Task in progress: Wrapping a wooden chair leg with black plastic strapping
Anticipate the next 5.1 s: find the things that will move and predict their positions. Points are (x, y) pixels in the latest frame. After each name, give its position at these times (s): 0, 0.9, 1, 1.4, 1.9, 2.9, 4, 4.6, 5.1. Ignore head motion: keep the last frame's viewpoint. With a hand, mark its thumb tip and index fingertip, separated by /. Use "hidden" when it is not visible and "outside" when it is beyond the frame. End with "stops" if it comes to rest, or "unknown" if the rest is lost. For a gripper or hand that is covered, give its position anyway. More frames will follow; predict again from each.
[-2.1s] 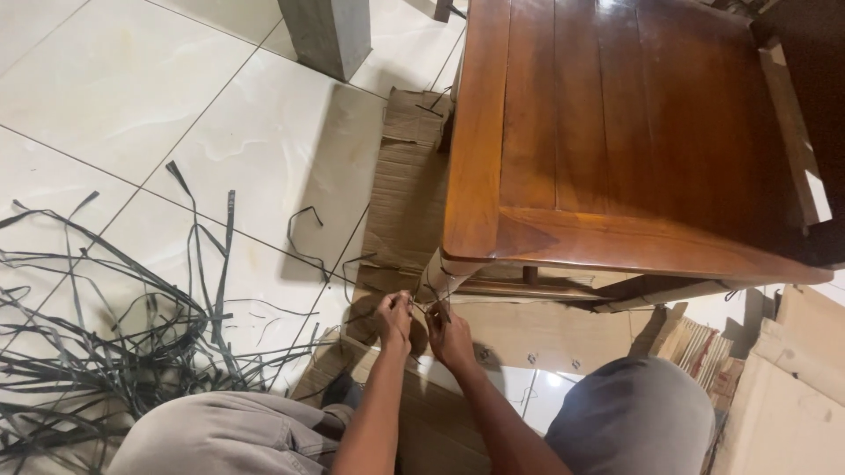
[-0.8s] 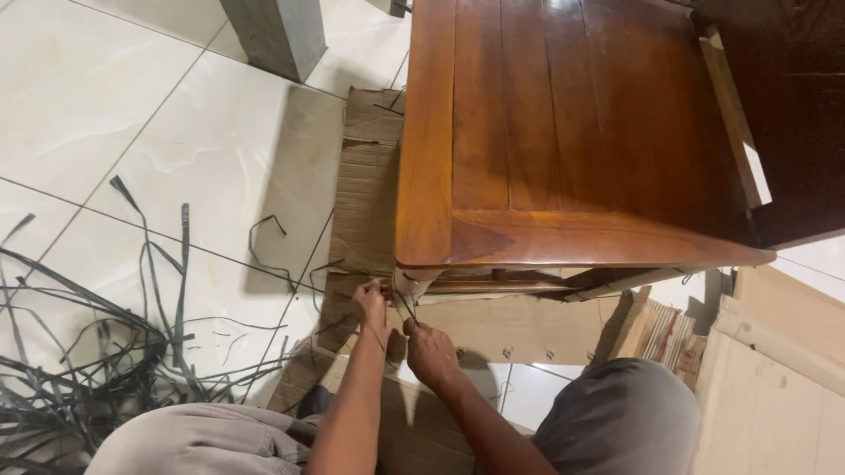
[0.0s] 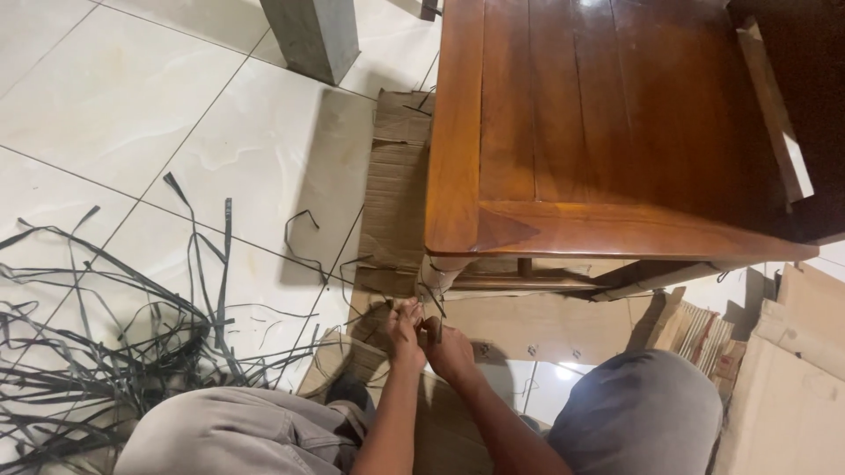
left hand: (408, 299)/(412, 300) (420, 318)/(423, 314) (418, 321)/(422, 313) (413, 321)/(418, 312) (411, 306)/(413, 305) (416, 297)/(421, 306) (418, 305)/(418, 301) (414, 297)/(417, 296) (410, 292)/(413, 291)
right hand: (429, 337)/(428, 331) (431, 305)/(430, 313) (429, 303)/(430, 312) (432, 303)/(430, 312) (426, 308)/(424, 305) (429, 304)/(431, 303) (424, 306)/(427, 304) (432, 316)/(436, 320) (436, 331)/(440, 338)

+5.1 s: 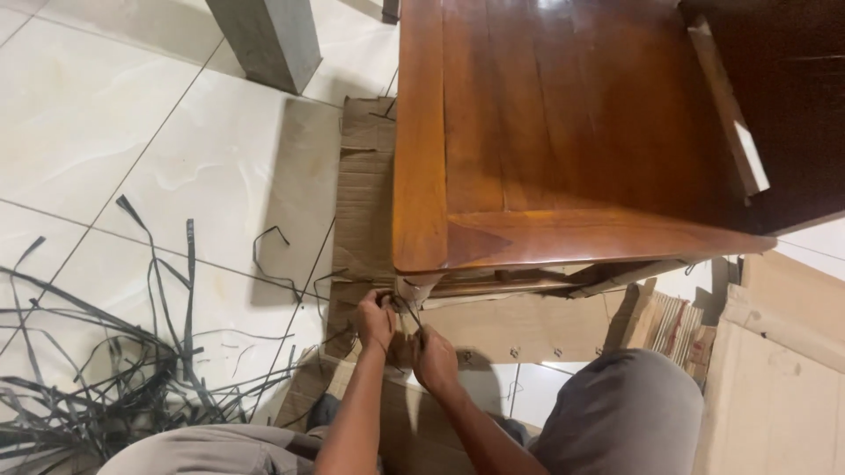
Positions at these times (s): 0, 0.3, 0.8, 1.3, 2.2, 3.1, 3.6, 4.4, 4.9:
wooden chair: (560, 136) (560, 136) (567, 128) (559, 133) (582, 136) (571, 130) stops
folded cardboard strip: hidden hidden hidden hidden (545, 291) (551, 306) (498, 298) stops
left hand: (385, 297)/(389, 296) (379, 238)/(381, 235) (399, 92)/(397, 97) (422, 96)/(417, 97) (577, 278)/(572, 236) (544, 330)/(510, 326) (470, 319)/(475, 296) (448, 291)/(454, 285) (451, 292)/(450, 288)
right hand: (414, 336)/(418, 343) (469, 302)/(464, 305) (617, 244)/(617, 245) (612, 242)/(619, 240) (511, 331)/(512, 325) (512, 321)/(514, 312) (501, 309)/(506, 308) (582, 299)/(575, 312) (577, 291)/(558, 296)

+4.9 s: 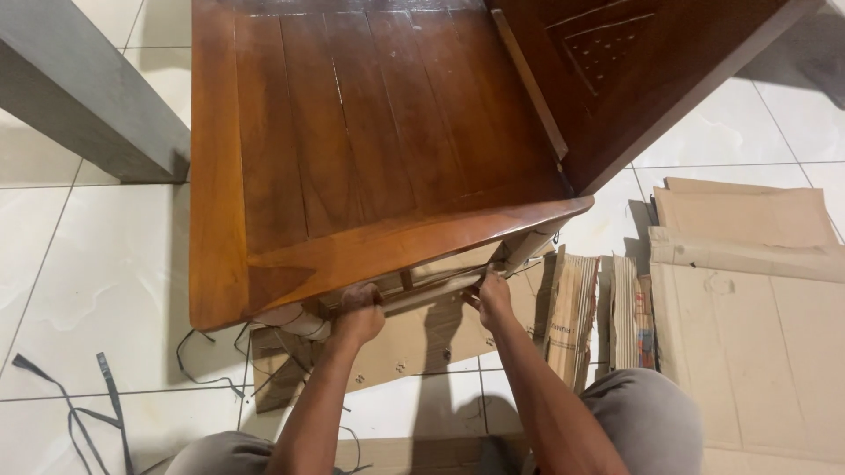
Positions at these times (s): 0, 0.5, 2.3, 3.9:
bundle of cardboard strips: (572, 317) (572, 317) (572, 317) (633, 351)
left hand: (379, 306)/(378, 303) (379, 305)/(360, 300) (408, 310)/(378, 308) (409, 317)/(395, 288)
right hand: (493, 264)/(484, 273) (489, 259)/(482, 272) (468, 266)/(476, 280) (582, 351)/(601, 357)

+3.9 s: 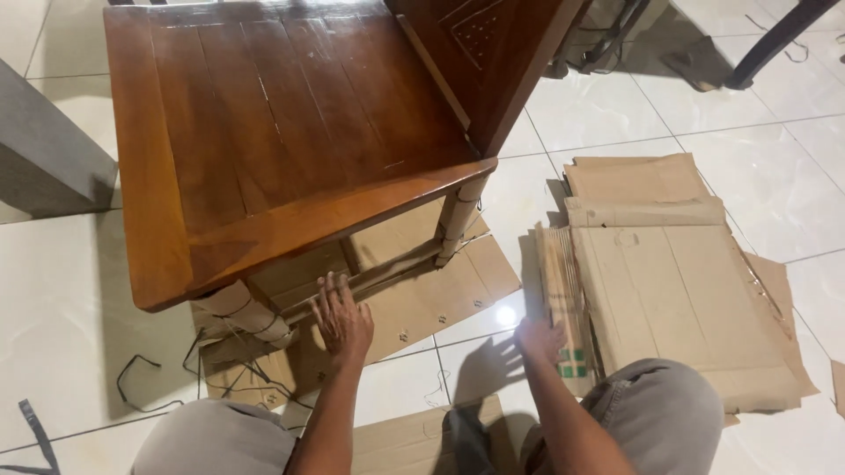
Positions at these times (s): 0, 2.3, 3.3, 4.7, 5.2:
folded cardboard strip: (370, 278) (380, 305) (347, 301) (356, 296) (356, 296)
black plastic strap: hidden hidden (325, 365) (317, 357) (362, 352)
bundle of cardboard strips: (561, 306) (542, 254) stops
left hand: (361, 306)/(344, 278) (344, 301)/(343, 306) (329, 363)/(326, 361) (322, 372)/(316, 363) (376, 377)/(372, 372)
right hand: (525, 319)/(543, 324) (407, 305)/(411, 296) (331, 320)/(328, 299) (312, 343)/(316, 346) (352, 334)/(353, 330)

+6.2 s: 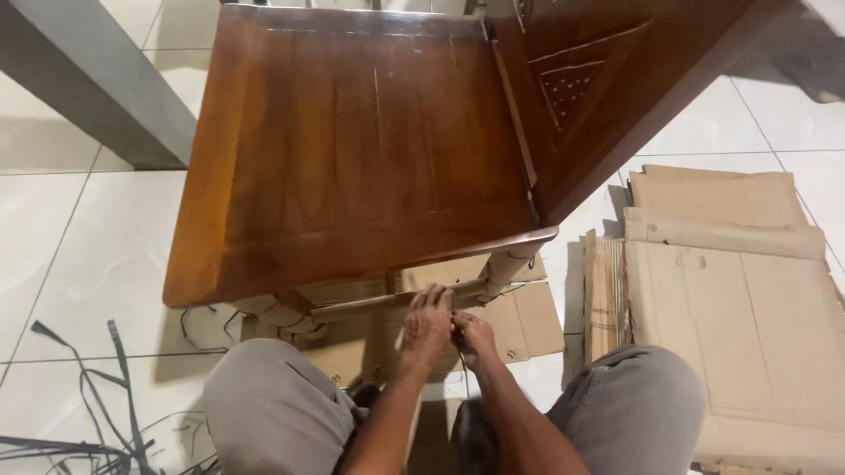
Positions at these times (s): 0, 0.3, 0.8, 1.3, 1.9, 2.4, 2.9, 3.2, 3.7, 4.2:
folded cardboard strip: (393, 302) (396, 301) (395, 301) (398, 304) (399, 296) (398, 300) (400, 297) (402, 287) stops
black plastic strap: (457, 332) (456, 309) (458, 294) (461, 293) (456, 287) (457, 292) (462, 287) (460, 281) (467, 278) (460, 283)
left hand: (452, 314)/(451, 295) (453, 297)/(452, 282) (438, 292)/(442, 285) (425, 287)/(439, 278) (431, 290)/(438, 274) (448, 295)/(450, 280) (440, 272)/(448, 265) (459, 278)/(462, 275) (465, 284)/(466, 284) (460, 285)/(466, 288)
right hand: (456, 317)/(456, 315) (459, 303)/(462, 301) (461, 286)/(468, 292) (464, 282)/(469, 293) (459, 280)/(464, 294) (458, 283)/(463, 298) (463, 288)/(465, 301) (464, 298)/(460, 301) (465, 291)/(467, 286) (461, 288)/(460, 289)

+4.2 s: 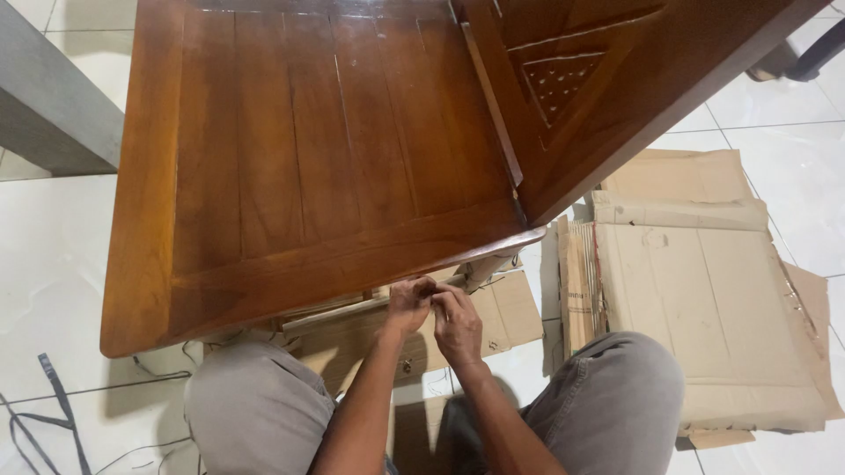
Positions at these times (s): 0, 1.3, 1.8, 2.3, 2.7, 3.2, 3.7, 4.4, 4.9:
left hand: (433, 293)/(439, 295) (437, 297)/(443, 291) (444, 295)/(439, 290) (440, 288)/(443, 285) (431, 278)/(428, 284) (431, 271)/(426, 279) (428, 276)/(429, 282) stops

